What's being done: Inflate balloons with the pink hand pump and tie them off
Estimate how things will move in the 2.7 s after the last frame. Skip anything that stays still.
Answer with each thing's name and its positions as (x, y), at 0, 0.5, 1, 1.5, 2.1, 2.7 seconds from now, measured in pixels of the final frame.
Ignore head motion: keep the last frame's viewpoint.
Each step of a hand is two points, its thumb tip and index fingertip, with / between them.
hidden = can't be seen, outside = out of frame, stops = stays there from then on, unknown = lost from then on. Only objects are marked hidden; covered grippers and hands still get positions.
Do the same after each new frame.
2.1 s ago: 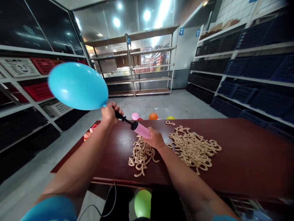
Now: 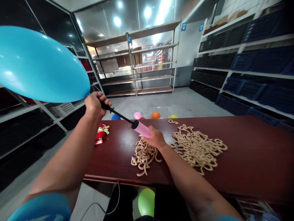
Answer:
light blue balloon: (39, 65) (105, 93) (46, 75) (97, 95) (86, 82) (37, 54)
left hand: (102, 94)/(99, 95) (128, 112)/(126, 113) (106, 100)/(103, 101) (124, 113)/(122, 114) (121, 104)/(119, 105) (107, 94)/(104, 95)

